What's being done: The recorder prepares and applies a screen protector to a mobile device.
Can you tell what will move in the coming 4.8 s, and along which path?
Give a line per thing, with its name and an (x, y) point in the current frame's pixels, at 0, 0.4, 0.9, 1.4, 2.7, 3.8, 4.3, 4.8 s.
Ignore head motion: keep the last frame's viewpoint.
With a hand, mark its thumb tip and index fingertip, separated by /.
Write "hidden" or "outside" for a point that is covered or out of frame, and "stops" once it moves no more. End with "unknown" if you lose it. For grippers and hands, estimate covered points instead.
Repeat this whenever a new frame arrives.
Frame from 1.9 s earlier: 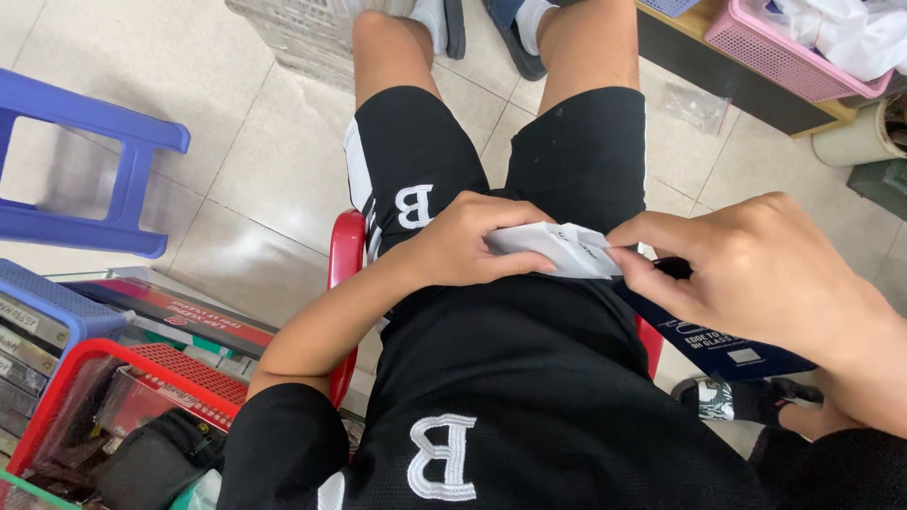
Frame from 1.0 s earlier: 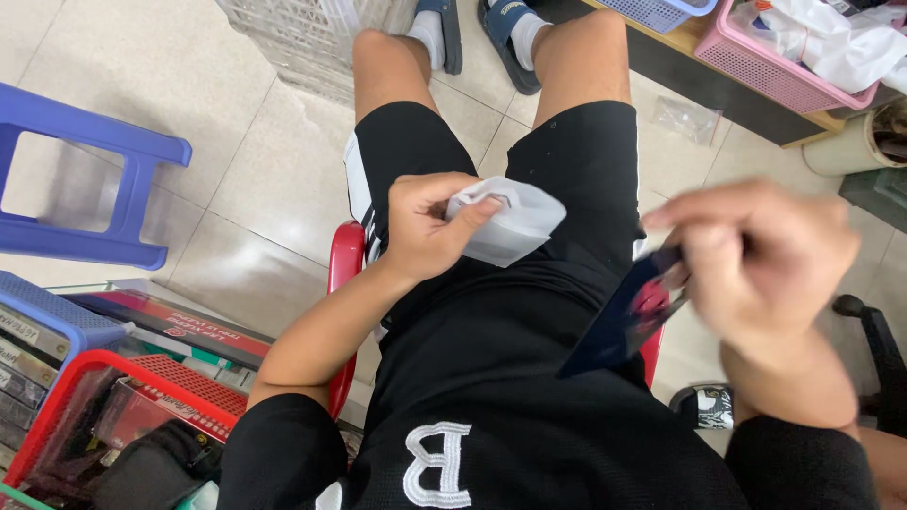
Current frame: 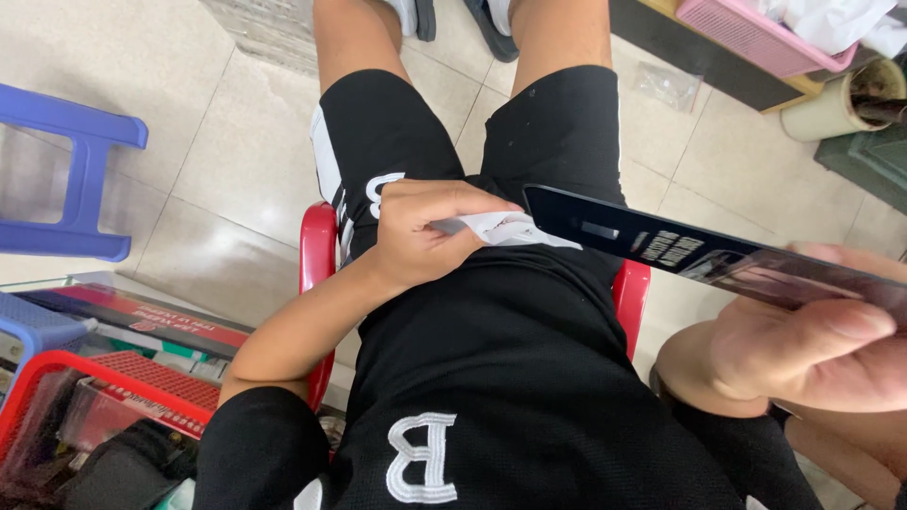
white paper sleeve: (510, 229) (516, 238) (509, 256) (517, 264) (543, 240) (528, 246) stops
dark printed glass screen protector: (716, 258) (698, 267) (681, 233) (684, 226) (629, 296) (729, 244) (734, 262) (705, 260)
left hand: (501, 225)/(508, 209) (491, 228)/(500, 215) (500, 239)/(500, 221) (504, 246)/(506, 227) (505, 228)/(508, 209) (503, 238)/(491, 147) stops
right hand: (881, 319)/(845, 266) (806, 300)/(904, 279) (779, 219)/(808, 209) (770, 205)/(788, 211) (587, 248)/(596, 228) outside/(866, 259) outside/(873, 281) (900, 280)/(832, 267)

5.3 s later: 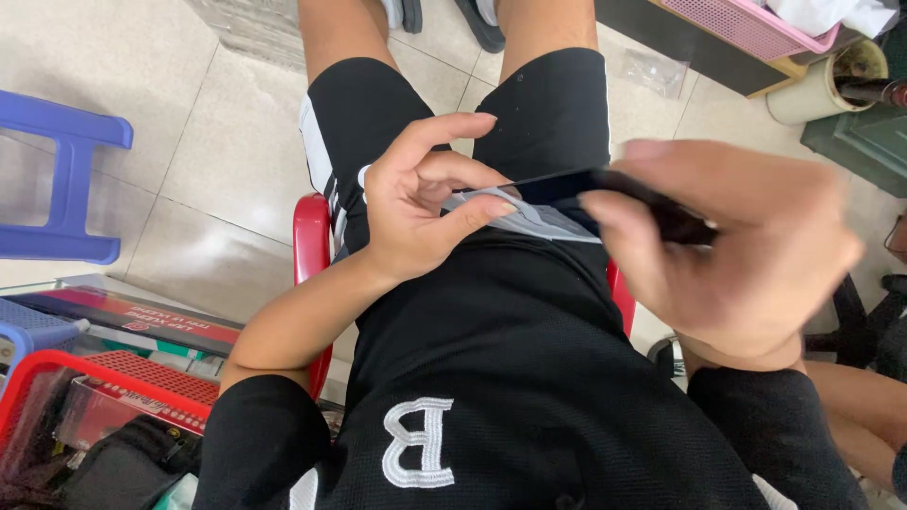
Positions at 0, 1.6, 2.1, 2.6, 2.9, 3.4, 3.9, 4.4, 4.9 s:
white paper sleeve: (527, 218) (428, 51) (446, 56) outside outside outside outside outside hidden
left hand: (498, 206)/(479, 119) (418, 44)/(420, 32) unknown
right hand: (617, 199)/(674, 146) (458, 52)/outside (498, 35)/(490, 21) outside outside outside outside outside outside

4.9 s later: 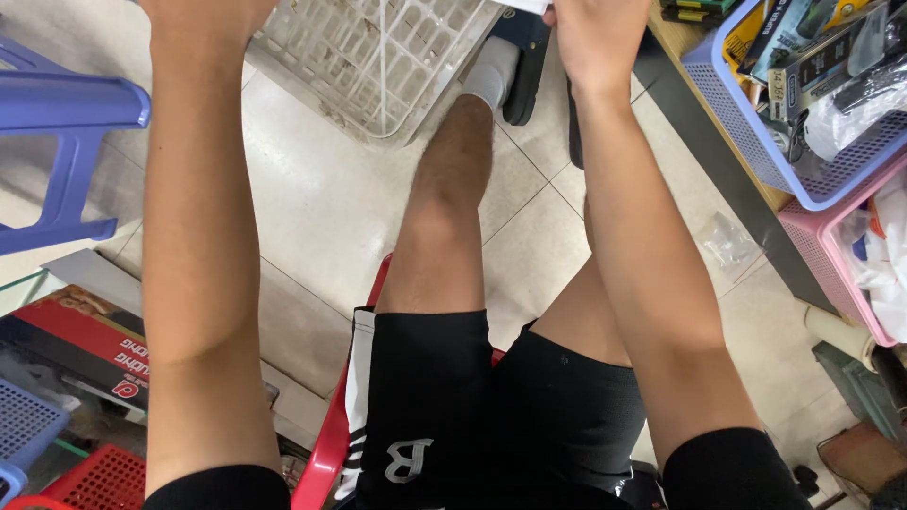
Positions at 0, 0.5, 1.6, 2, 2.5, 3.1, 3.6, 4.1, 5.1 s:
green holographic cardboard box: (297, 51) (217, 14) hidden hidden hidden hidden hidden hidden hidden
white paper sleeve: (522, 6) (474, 19) outside outside outside outside outside outside outside
right hand: outside (591, 9)/(602, 14) outside outside outside outside outside outside outside

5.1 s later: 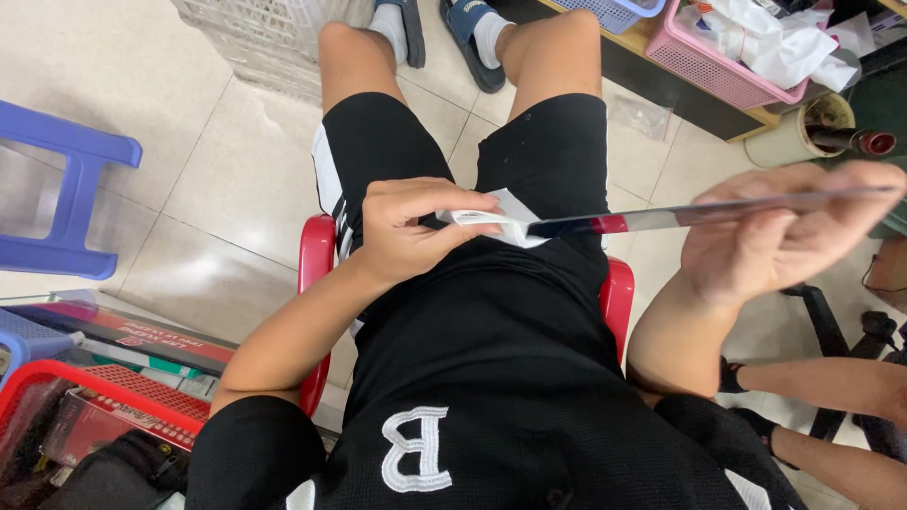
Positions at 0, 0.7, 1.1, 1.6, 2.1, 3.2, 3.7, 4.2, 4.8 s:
white paper sleeve: (496, 220) (515, 266) (518, 237) (517, 253) (530, 237) (535, 287) (524, 275) (527, 279) (539, 303)
dark printed glass screen protector: (694, 214) (739, 330) (592, 290) (580, 295) (583, 297) (605, 309) (600, 329) (592, 328) (592, 301)
left hand: (494, 222)/(493, 198) (491, 262)/(469, 225) (501, 266)/(475, 230) (526, 276)/(514, 258) (524, 250)/(518, 219) (509, 271)/(529, 269) (516, 293)/(539, 284) (514, 296)/(540, 288) (520, 312)/(513, 294)
right hand: (747, 209)/(811, 180) (905, 329)/(868, 313) (588, 242)/(582, 218) (558, 258)/(572, 252) (565, 263)/(588, 262) (561, 291)/(561, 268) (552, 321)/(551, 306) (550, 309)/(549, 303) (553, 269)/(557, 269)

